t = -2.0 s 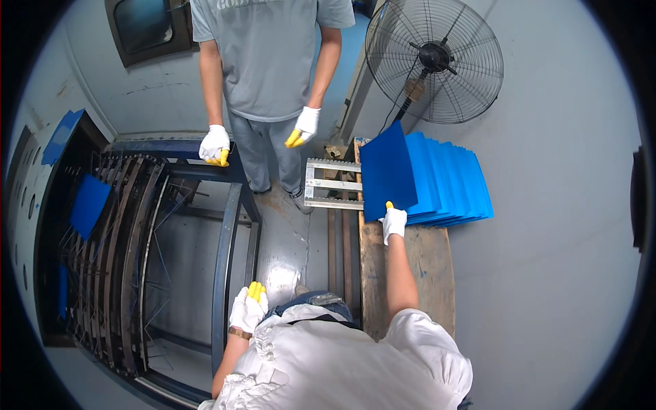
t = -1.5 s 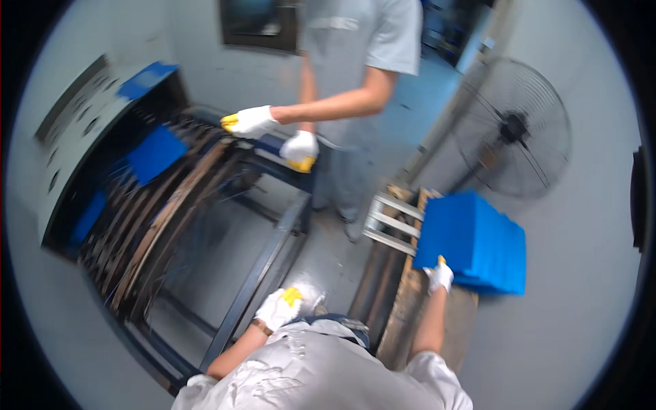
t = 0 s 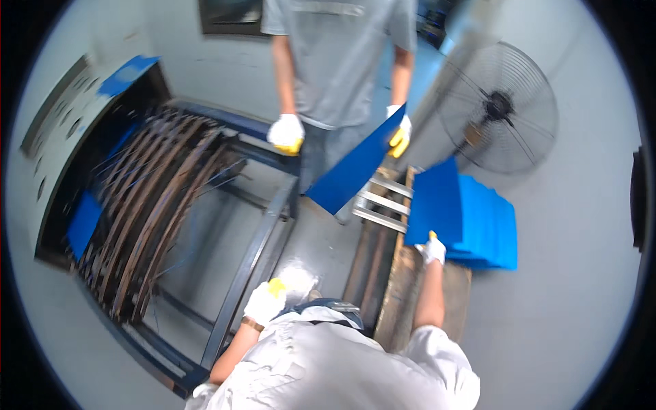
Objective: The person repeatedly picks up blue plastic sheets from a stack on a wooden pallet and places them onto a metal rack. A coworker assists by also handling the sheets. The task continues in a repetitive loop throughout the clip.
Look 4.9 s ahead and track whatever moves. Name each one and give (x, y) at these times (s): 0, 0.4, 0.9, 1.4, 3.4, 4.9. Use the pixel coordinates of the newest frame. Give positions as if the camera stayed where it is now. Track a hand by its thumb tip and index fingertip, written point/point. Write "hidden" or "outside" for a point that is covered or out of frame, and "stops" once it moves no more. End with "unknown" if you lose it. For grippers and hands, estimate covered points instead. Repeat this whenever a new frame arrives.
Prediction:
blue plastic sheet: (435, 205) (458, 218) (457, 222) hidden hidden hidden
blue plastic sheet: (84, 224) (84, 224) (84, 224) (84, 224) (249, 215) (435, 203)
left hand: (282, 291)/(274, 293) (274, 280)/(283, 278) (262, 288)/(271, 286) (232, 291)/(239, 289) (205, 222)/(226, 216) (248, 266)/(265, 267)
right hand: (430, 233)/(427, 235) (423, 240)/(425, 237) (423, 244)/(420, 243) (401, 263)/(406, 261) (304, 249)/(302, 238) (417, 233)/(420, 234)

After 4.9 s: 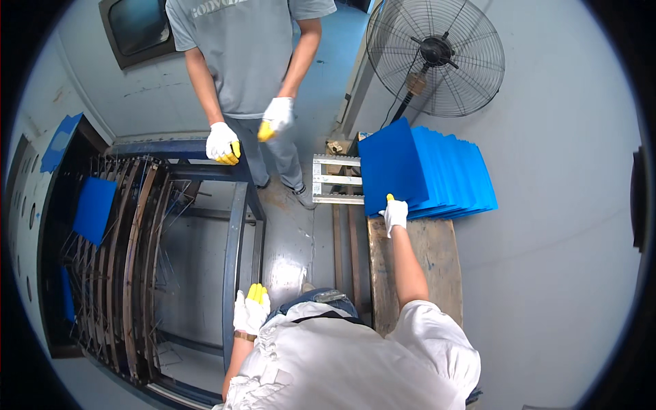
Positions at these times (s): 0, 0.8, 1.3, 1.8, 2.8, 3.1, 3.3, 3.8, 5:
blue plastic sheet: (68, 293) (68, 293) (68, 293) (68, 293) (68, 293) (68, 293) (68, 293) (69, 304) (181, 256)
left hand: (239, 292)/(254, 286) (242, 298)/(255, 291) (259, 302)/(262, 293) (237, 303)/(248, 296) (229, 311)/(238, 305) (230, 311)/(234, 304) (214, 321)/(216, 319) (197, 337)/(200, 333) (198, 264)/(195, 252)
right hand: (385, 199)/(388, 199) (391, 192)/(389, 195) (388, 209)/(399, 195) (382, 204)/(387, 204) (366, 229)/(366, 231) (270, 259)/(265, 258) (196, 301)/(194, 301) (101, 301)/(102, 306) (256, 246)/(247, 239)

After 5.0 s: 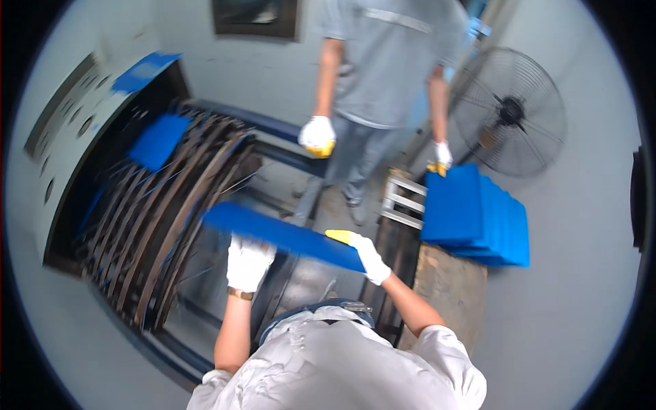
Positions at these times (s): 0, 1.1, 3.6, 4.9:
blue plastic sheet: (287, 236) (450, 195) (450, 206) hidden
left hand: (269, 248)/(267, 235) (289, 275)/(299, 274) (283, 285)/(292, 282) (271, 290)/(279, 288)
right hand: (345, 245)/(334, 237) (443, 228)/(449, 221) (434, 229)/(431, 232) (428, 242)/(427, 242)

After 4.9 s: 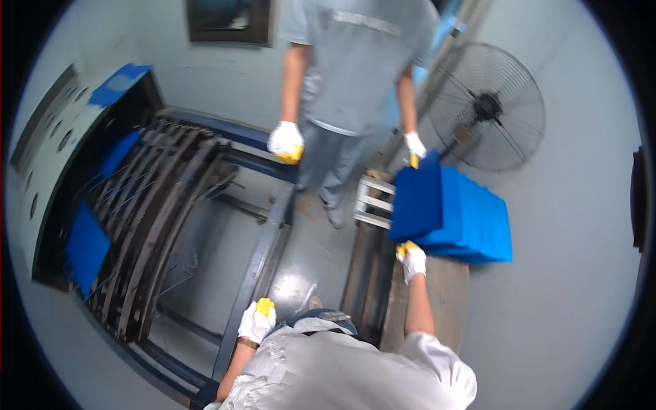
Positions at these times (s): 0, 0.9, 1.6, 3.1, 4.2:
blue plastic sheet: (87, 246) (87, 246) (111, 291) (417, 195) (420, 204)
left hand: (253, 303)/(262, 300) (196, 329)/(195, 323) (169, 303)/(166, 294) (264, 281)/(277, 280) (269, 296)/(274, 290)
right hand: (408, 244)/(407, 244) (124, 278)/(124, 285) (156, 268)/(146, 261) (408, 224)/(410, 222) (412, 230)/(408, 231)

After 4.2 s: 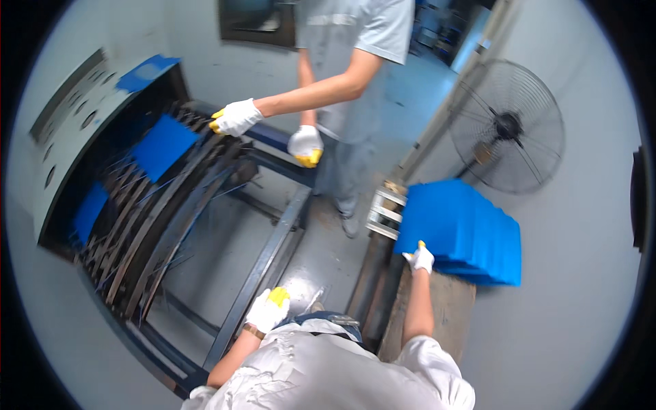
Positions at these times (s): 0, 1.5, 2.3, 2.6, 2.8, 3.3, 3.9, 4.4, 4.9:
blue plastic sheet: (428, 217) (443, 217) (440, 220) (440, 220) (440, 220) hidden hidden hidden hidden
blue plastic sheet: (90, 211) (90, 211) (90, 211) (90, 211) (90, 211) (90, 211) (136, 241) (252, 210) (418, 198)
left hand: (277, 298)/(281, 293) (263, 291)/(273, 290) (260, 296)/(271, 294) (246, 295)/(255, 293) (239, 299)/(245, 296) (196, 304)/(199, 307) (181, 295)/(180, 288) (207, 233)/(217, 223) (248, 264)/(264, 265)
right hand: (420, 243)/(416, 243) (417, 241)/(414, 242) (399, 261)/(395, 260) (320, 272)/(315, 271) (277, 272)/(272, 271) (130, 254)/(128, 254) (168, 239)/(164, 232) (304, 247)/(300, 232) (407, 235)/(404, 238)

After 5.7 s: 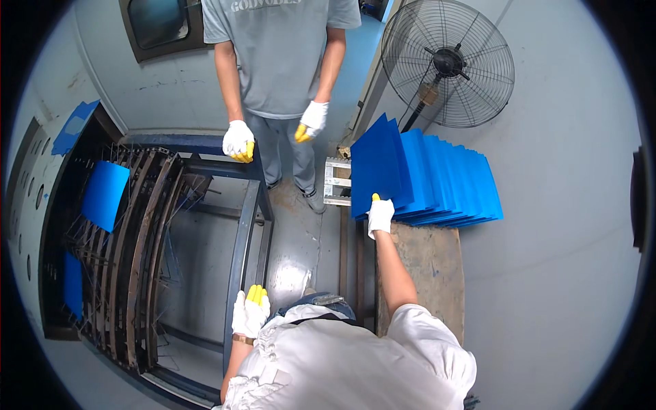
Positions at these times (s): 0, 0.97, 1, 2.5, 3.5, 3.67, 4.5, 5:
blue plastic sheet: (73, 284) (73, 284) (73, 284) (73, 284) (86, 290) (88, 288) (205, 225) (360, 166)
left hand: (239, 293)/(253, 288) (240, 298)/(251, 292) (240, 298)/(252, 292) (243, 318)/(245, 309) (185, 338)/(186, 334) (180, 338)/(181, 334) (172, 263)/(187, 252) (213, 284)/(230, 279)
right hand: (376, 196)/(375, 196) (374, 201)/(373, 204) (376, 200)/(374, 203) (371, 215)/(368, 219) (96, 311)/(99, 310) (99, 306)/(99, 299) (258, 246)/(257, 240) (357, 199)/(356, 199)

